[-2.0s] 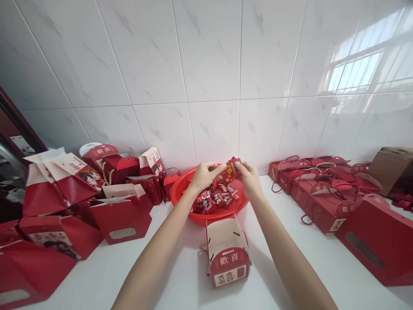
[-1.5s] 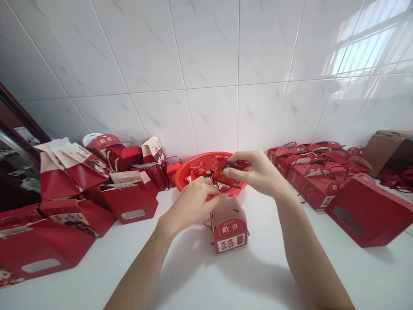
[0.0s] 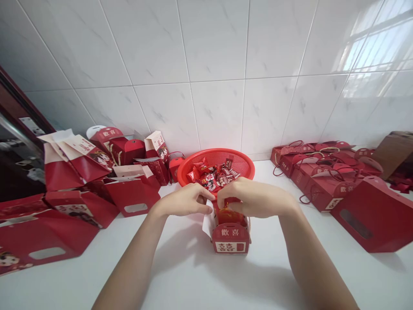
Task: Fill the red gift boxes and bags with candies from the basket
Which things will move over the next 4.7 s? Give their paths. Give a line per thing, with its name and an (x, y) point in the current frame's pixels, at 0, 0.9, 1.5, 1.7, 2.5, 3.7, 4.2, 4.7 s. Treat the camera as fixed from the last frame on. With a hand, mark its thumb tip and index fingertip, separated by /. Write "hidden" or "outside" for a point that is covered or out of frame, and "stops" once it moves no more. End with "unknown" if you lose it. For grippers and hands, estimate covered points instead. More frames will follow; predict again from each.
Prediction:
small red gift box with gold cord handles: (230, 232) (231, 233) (232, 234) (232, 234) (232, 232) (237, 233) (246, 221) (241, 224)
left hand: (211, 212)/(214, 216) (232, 221)/(223, 222) (237, 222)/(227, 222) (241, 218)/(226, 226) (230, 218)/(228, 219) (233, 218)/(234, 219) (236, 192)/(242, 180) (249, 208)/(250, 185)
right hand: (235, 204)/(224, 215) (241, 209)/(233, 208) (239, 217)/(225, 209) (238, 211)/(220, 205) (245, 203)/(242, 199) (233, 205)/(235, 208) (243, 191)/(244, 193) (239, 201)/(229, 193)

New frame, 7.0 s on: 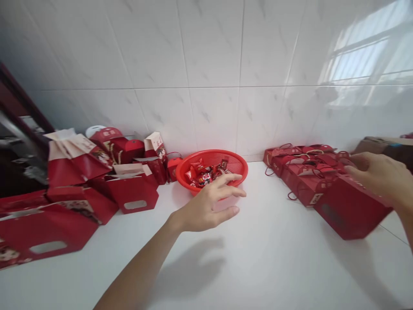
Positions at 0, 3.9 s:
left hand: (239, 210)/(246, 200) (212, 167)/(212, 182)
right hand: (344, 162)/(345, 160) (219, 241)/(219, 244)

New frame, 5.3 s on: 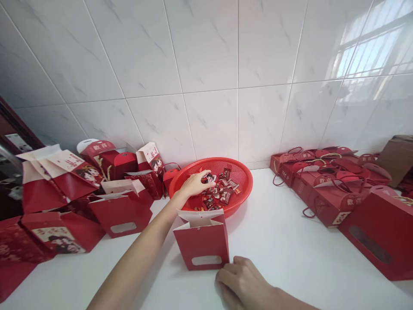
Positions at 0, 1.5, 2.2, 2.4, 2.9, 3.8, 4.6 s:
left hand: (214, 184)/(210, 171) (200, 212)/(205, 206) (209, 211)/(209, 205) (201, 211)/(205, 209) (201, 212)/(205, 209) (215, 198)/(210, 200) (201, 207)/(201, 190)

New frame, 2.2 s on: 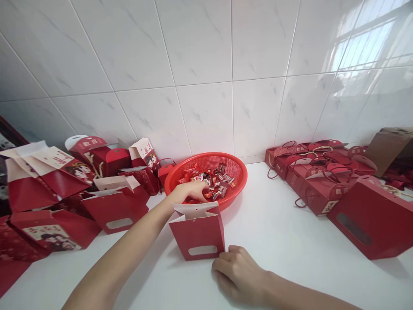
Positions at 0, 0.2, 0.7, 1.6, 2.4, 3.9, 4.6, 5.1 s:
bunch of red and white wrapped candies: hidden hidden hidden hidden hidden (214, 163) (220, 166) (221, 168)
left hand: (205, 205)/(205, 199) (197, 205)/(201, 203) (197, 206)/(201, 203) (211, 193)/(206, 194) (198, 201)/(198, 185) (207, 170)/(213, 160) (204, 205)/(205, 186) (205, 191)/(206, 190)
right hand: (220, 274)/(221, 281) (220, 273)/(222, 281) (220, 274)/(222, 281) (221, 274)/(221, 280) (220, 273)/(221, 281) (214, 164)/(216, 161) (219, 168)/(222, 164) (220, 169)/(223, 165)

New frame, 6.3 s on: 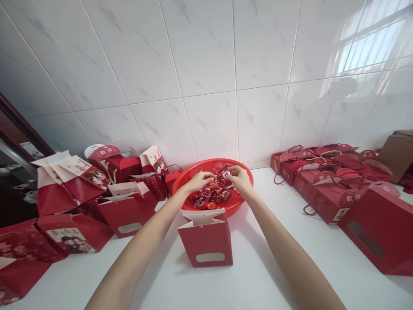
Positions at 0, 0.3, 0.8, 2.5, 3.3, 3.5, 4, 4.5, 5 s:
bunch of red and white wrapped candies: (226, 176) (224, 177) (219, 178) (223, 179) (222, 179) (222, 180) (221, 177) (222, 181) (224, 184)
left hand: (214, 179)/(217, 181) (208, 174)/(214, 170) (212, 175)/(216, 168) unknown
right hand: (224, 176)/(227, 172) (224, 179)/(225, 175) (221, 183)/(222, 180) (225, 177)/(225, 178) (226, 177)/(225, 178) (226, 178)/(225, 179) (224, 172)/(224, 173) (228, 177)/(224, 173) (232, 181)/(223, 176)

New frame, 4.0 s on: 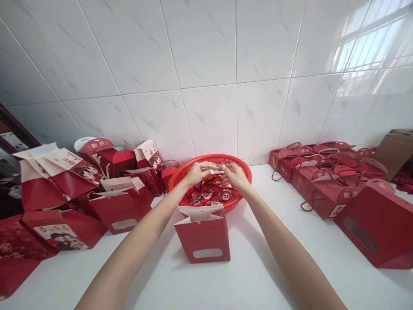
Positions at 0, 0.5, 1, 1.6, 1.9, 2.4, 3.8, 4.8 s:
bunch of red and white wrapped candies: (219, 172) (220, 177) (222, 180) (222, 180) (223, 180) (223, 181) (220, 180) (226, 171)
left hand: (216, 171)/(218, 171) (211, 179)/(219, 178) (200, 179)/(205, 178) (198, 191)/(199, 188) (200, 184)/(201, 185) (208, 174)/(209, 179) (219, 176)/(220, 172) (211, 175)/(211, 175)
right hand: (222, 167)/(222, 169) (227, 172)/(222, 169) (230, 177)/(221, 172) (229, 176)/(221, 172) (228, 176)/(220, 173) (227, 177)/(219, 176) (219, 179)/(221, 178) (228, 169)/(227, 172)

